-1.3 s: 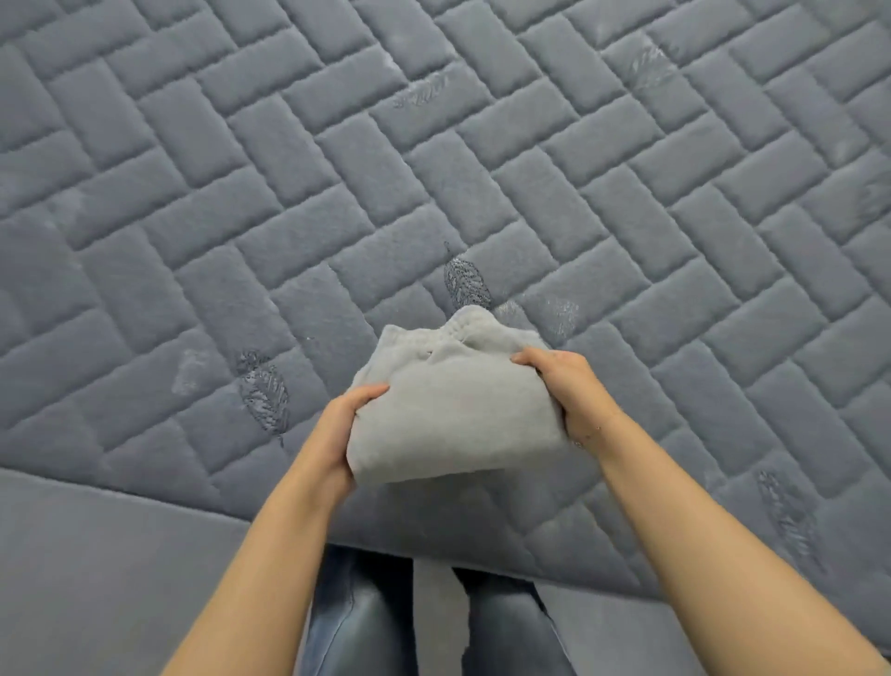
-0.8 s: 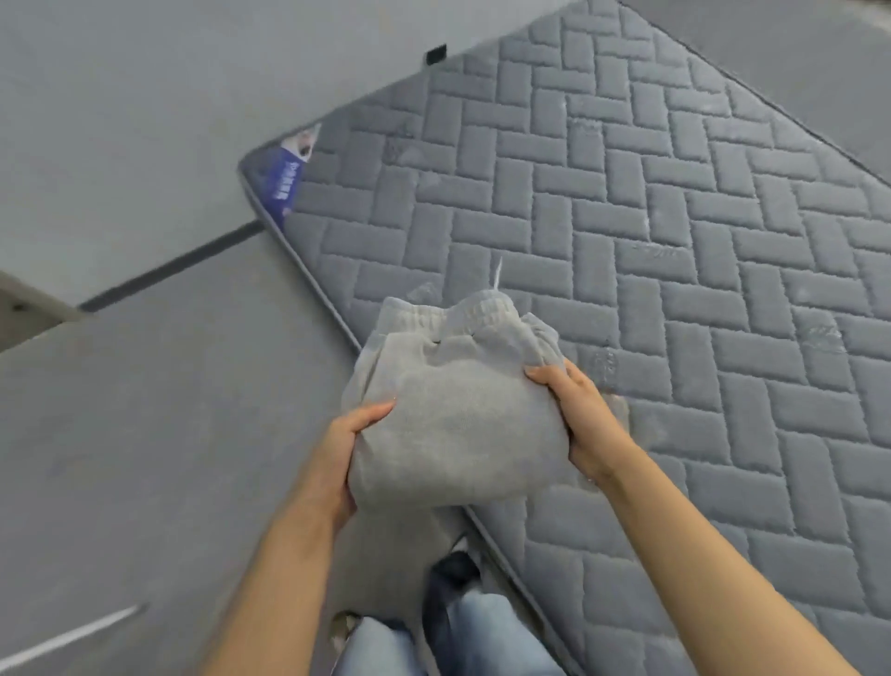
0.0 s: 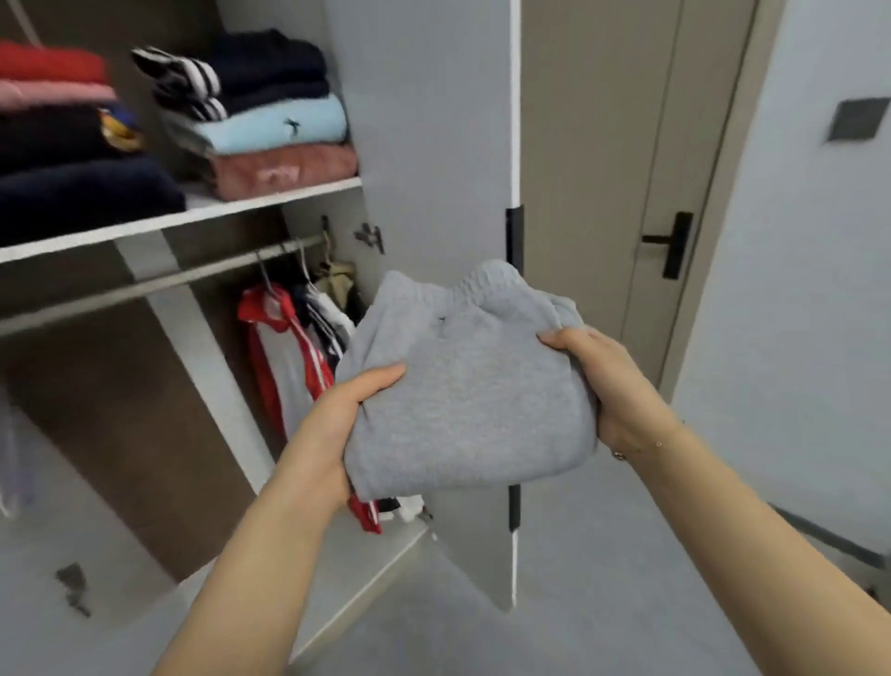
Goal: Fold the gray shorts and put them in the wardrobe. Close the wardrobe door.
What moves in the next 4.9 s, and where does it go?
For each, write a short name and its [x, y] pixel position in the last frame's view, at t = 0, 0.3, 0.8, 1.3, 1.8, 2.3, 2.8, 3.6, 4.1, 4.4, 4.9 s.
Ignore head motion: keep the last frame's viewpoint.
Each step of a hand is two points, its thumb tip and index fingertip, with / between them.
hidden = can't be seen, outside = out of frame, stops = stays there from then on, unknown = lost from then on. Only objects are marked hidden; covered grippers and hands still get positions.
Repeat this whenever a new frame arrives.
folded gray shorts: [466, 387] [349, 303] [217, 51] [247, 87] [229, 75] [180, 51] [180, 51] [180, 51] [180, 51] [180, 51] hidden
white wardrobe door with black handle: [439, 209] [439, 209] [439, 209] [439, 209] [439, 209] [439, 209] [439, 209] [334, 160] [242, 251] [242, 251] [220, 208]
left hand: [411, 373]/[420, 368] [279, 235]/[280, 236] outside [188, 13]/[163, 26] [222, 38]/[196, 17] [305, 86]/[280, 60] [394, 154]/[379, 130] [201, 275]/[180, 229] outside outside [62, 343]/outside
right hand: [539, 336]/[529, 335] [384, 204]/[388, 208] outside [247, 6]/[256, 4] [259, 33]/[258, 34] [353, 78]/[338, 61] [501, 157]/[516, 106] [282, 264]/[287, 213] outside outside [170, 311]/[148, 277]

